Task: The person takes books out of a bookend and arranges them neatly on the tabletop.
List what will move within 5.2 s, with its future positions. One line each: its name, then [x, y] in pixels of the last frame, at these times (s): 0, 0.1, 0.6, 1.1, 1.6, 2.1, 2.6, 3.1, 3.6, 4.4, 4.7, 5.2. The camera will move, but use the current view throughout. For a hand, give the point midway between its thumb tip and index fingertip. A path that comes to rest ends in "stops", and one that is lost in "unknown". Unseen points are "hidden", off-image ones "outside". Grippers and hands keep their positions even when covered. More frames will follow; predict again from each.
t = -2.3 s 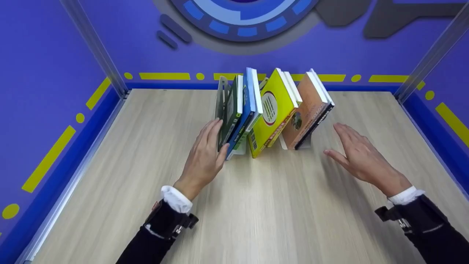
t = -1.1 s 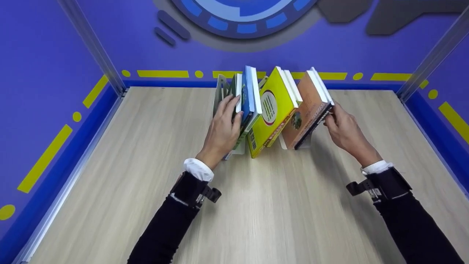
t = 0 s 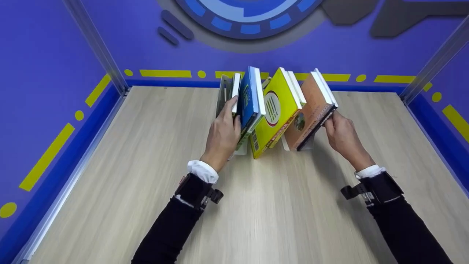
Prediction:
green Diary of a Wimpy Kid book: [232, 110] [232, 110] [230, 112] [224, 115] [221, 127] [215, 132] [207, 152] [209, 173] [224, 189] [265, 207] [275, 208] [293, 212]
left hand: [241, 110] [240, 110] [237, 115] [232, 125] [224, 138] [213, 143] [199, 154] [189, 166] [199, 174] [239, 174] [251, 173] [268, 172]

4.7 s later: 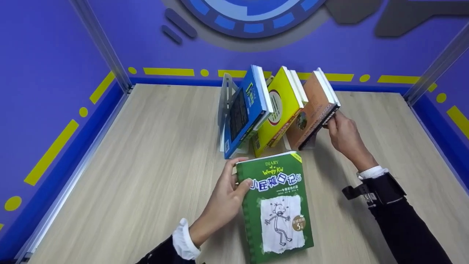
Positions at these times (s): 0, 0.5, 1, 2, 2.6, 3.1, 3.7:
green Diary of a Wimpy Kid book: [276, 206] [293, 210] [304, 202] [311, 204] [312, 213] [317, 215] [325, 210]
left hand: [252, 171] [269, 170] [279, 163] [285, 166] [281, 174] [282, 180] [278, 177]
right hand: [329, 119] [328, 121] [329, 140] [321, 172] [320, 191] [324, 190] [332, 179]

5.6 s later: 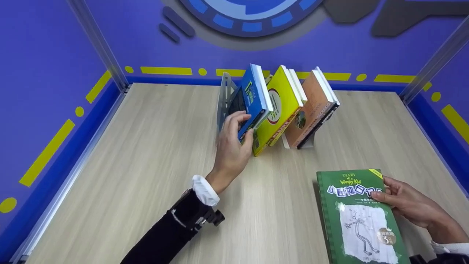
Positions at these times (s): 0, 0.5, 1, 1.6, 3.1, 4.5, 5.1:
blue book with cartoon rabbit: [243, 110] [243, 110] [243, 110] [243, 110] [243, 111] [235, 107] [231, 110]
left hand: [255, 127] [260, 120] [264, 112] [263, 112] [258, 111] [237, 113] [223, 118]
right hand: [371, 189] [375, 191] [373, 194] [367, 192] [369, 201] stops

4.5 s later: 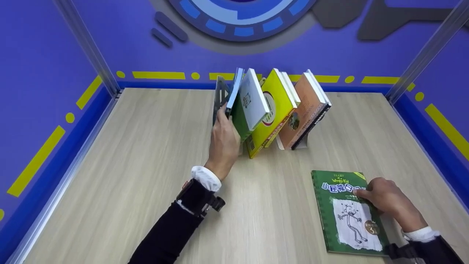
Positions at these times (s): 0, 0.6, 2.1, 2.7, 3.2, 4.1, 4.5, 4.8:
blue book with cartoon rabbit: [230, 110] [227, 112] [236, 172] [262, 189] [272, 197] [289, 208] [289, 212] [288, 217]
left hand: [233, 115] [219, 120] [206, 149] [232, 151] [241, 156] [256, 164] [256, 168] [256, 173]
right hand: [361, 198] [362, 199] [363, 193] [360, 183] [336, 183] [318, 184] [312, 192] [309, 196]

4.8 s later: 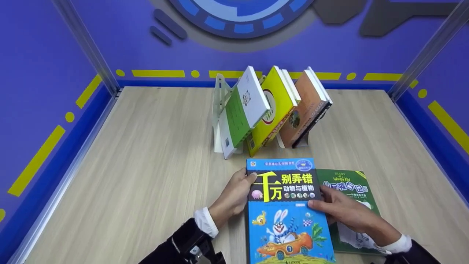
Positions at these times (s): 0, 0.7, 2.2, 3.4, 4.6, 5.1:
blue book with cartoon rabbit: [288, 216] [286, 218] [294, 207] [295, 208] [283, 212] [283, 211]
left hand: [257, 171] [256, 175] [248, 146] [260, 113] [262, 108] [260, 108]
right hand: [309, 195] [306, 196] [317, 185] [318, 186] [303, 191] [303, 190]

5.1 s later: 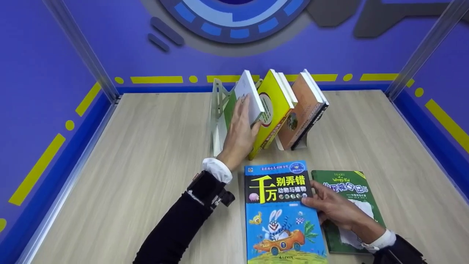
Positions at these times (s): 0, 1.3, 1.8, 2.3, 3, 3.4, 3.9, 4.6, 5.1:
white and green book: [239, 114] [238, 114] [237, 113] [237, 113] [236, 112] [234, 110] [233, 111] [229, 117] [222, 120]
left hand: [257, 111] [243, 111] [241, 111] [240, 111] [237, 112] [231, 113] [226, 115] [220, 121] [213, 124]

